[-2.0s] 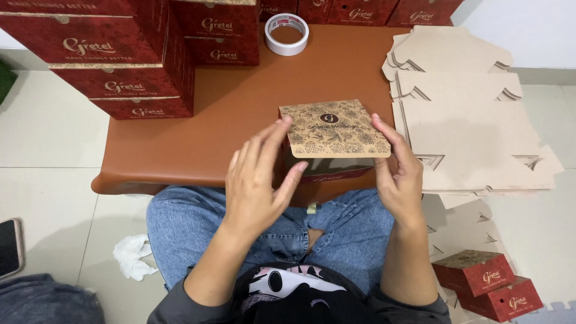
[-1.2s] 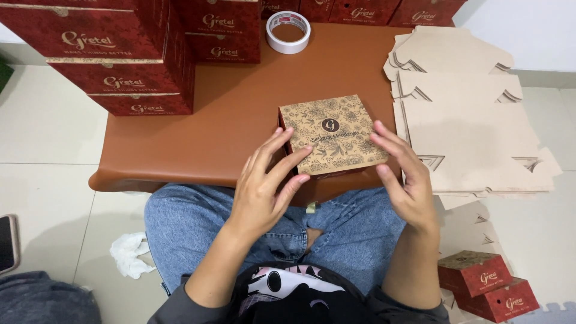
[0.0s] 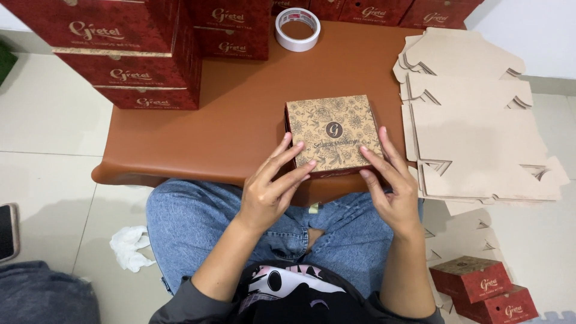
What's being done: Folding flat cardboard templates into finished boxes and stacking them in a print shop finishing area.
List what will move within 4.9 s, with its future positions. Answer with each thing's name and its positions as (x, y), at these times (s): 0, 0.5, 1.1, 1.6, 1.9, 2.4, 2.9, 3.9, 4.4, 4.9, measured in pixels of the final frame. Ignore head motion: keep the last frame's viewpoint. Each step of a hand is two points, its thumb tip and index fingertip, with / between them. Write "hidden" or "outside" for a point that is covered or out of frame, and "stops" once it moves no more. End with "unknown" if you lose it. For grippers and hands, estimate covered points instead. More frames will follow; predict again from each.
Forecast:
red box with floral tan lid: (334, 138) (321, 87) outside outside outside stops
flat cardboard box template: (477, 121) (477, 121) (477, 121) (477, 121) (477, 121) (477, 121) (477, 121) (492, 121) (492, 125) (488, 124)
left hand: (306, 173)/(315, 164) (272, 121)/(288, 98) (265, 55)/outside (266, 40)/outside (273, 46)/outside (313, 144)/(309, 113) (319, 151)/(325, 131) (415, 187)/(425, 183) (411, 190)/(422, 187) (416, 183)/(428, 181)
right hand: (364, 168)/(361, 146) (340, 135)/(366, 103) (283, 4)/outside outside outside (320, 142)/(329, 112) (385, 196)/(387, 171) (429, 201)/(442, 179) (427, 204)/(443, 174) (439, 206)/(456, 175)

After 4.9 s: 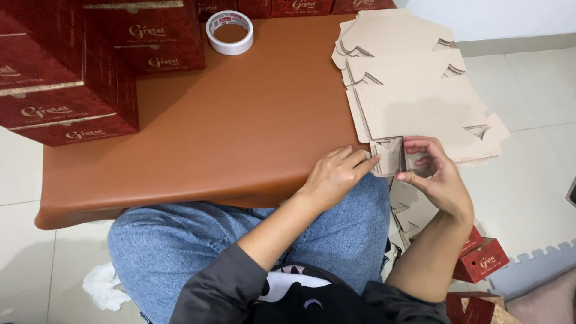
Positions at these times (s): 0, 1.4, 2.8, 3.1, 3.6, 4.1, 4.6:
flat cardboard box template: (419, 93) (349, 93) (300, 136) (281, 124) (277, 128) (276, 135) (277, 143)
left hand: (366, 162)/(377, 157) (328, 189)/(329, 184) (242, 224)/(250, 218) (229, 201)/(230, 198) (236, 204)/(255, 160) (218, 201)/(234, 189) (217, 158)/(202, 138)
right hand: (394, 179)/(404, 146) (338, 147)/(339, 161) (314, 199)/(299, 182) (312, 188)/(303, 175) (256, 202)/(264, 157) (358, 185)/(337, 174) (324, 151)/(352, 110)

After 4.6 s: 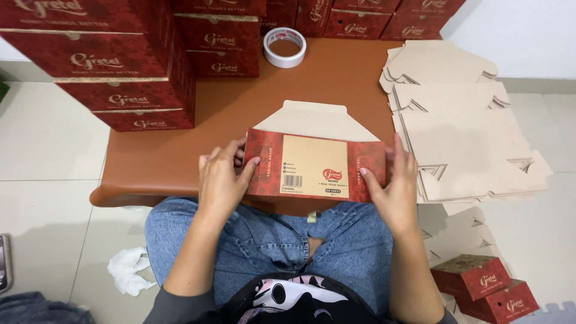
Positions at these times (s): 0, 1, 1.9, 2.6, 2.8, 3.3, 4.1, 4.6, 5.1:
flat cardboard box template: (315, 157) (316, 166) (319, 146) (317, 147) (315, 148) (311, 150) (318, 154) stops
left hand: (259, 164)/(248, 143) (279, 165)/(272, 117) (271, 148)/(261, 134) (264, 139)/(262, 125) (264, 137)/(257, 112) (285, 123)/(293, 105) (288, 152)/(272, 132) (301, 153)/(302, 114) (302, 152)/(302, 114)
right hand: (361, 171)/(395, 135) (346, 174)/(371, 127) (355, 150)/(371, 140) (254, 181)/(265, 141) (304, 162)/(297, 137) (335, 128)/(338, 106) (326, 132)/(311, 111) (357, 147)/(378, 129) (356, 140)/(375, 107)

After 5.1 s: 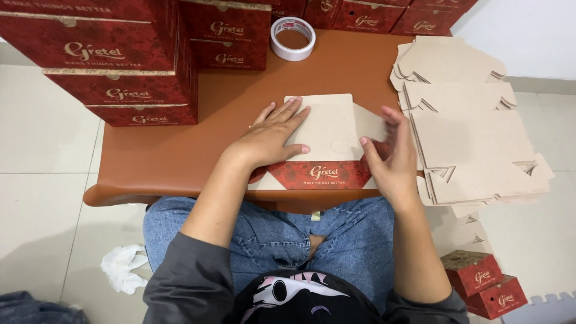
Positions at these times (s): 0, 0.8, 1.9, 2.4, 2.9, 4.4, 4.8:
flat cardboard box template: (321, 149) (318, 151) (321, 149) (311, 157) (314, 137) (336, 146) (337, 143)
left hand: (306, 151)/(306, 111) (307, 151)/(305, 112) (303, 134)/(294, 102) (286, 107)/(285, 101) (223, 134)/(206, 104) (301, 170)/(280, 108) (336, 198)/(330, 142)
right hand: (363, 141)/(385, 108) (323, 145)/(339, 118) (323, 187)/(340, 147) (326, 195)/(329, 158) (390, 131)/(375, 117) (322, 183)/(317, 147) (340, 175)/(355, 140)

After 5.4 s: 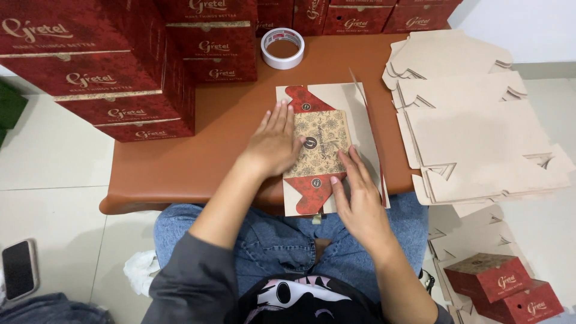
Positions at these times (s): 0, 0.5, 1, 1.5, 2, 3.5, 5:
flat cardboard box template: (329, 147) (326, 147) (309, 144) (304, 151) (295, 156) (293, 148) (289, 140)
left hand: (303, 133)/(289, 108) (330, 210)/(303, 144) (245, 184)/(197, 140) (235, 196)/(223, 188) (369, 232)/(368, 187) (262, 250)/(274, 189) (219, 178)/(219, 169)
right hand: (334, 179)/(338, 153) (331, 174)/(338, 138) (365, 206)/(366, 172) (395, 186)/(394, 162) (376, 195)/(369, 177) (302, 202)/(308, 175) (247, 192)/(236, 177)

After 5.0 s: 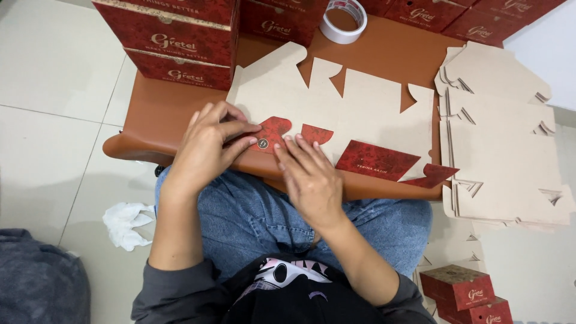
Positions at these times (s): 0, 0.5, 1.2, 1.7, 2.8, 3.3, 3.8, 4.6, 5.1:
flat cardboard box template: (337, 119) (338, 116) (381, 124) (384, 112) (372, 98) (372, 97) (369, 96) (363, 91) (360, 84)
left hand: (254, 144)/(256, 134) (246, 132)/(215, 117) (313, 72)/(326, 37) (296, 68)/(309, 43) (354, 177)/(350, 134) (360, 192)/(369, 151) stops
right hand: (282, 163)/(275, 146) (309, 202)/(353, 166) (389, 212)/(418, 188) (310, 189)/(325, 167) (366, 187)/(383, 160) (369, 182)/(381, 153) (413, 161)/(417, 152) (384, 118)/(374, 101) (380, 85)/(417, 64)

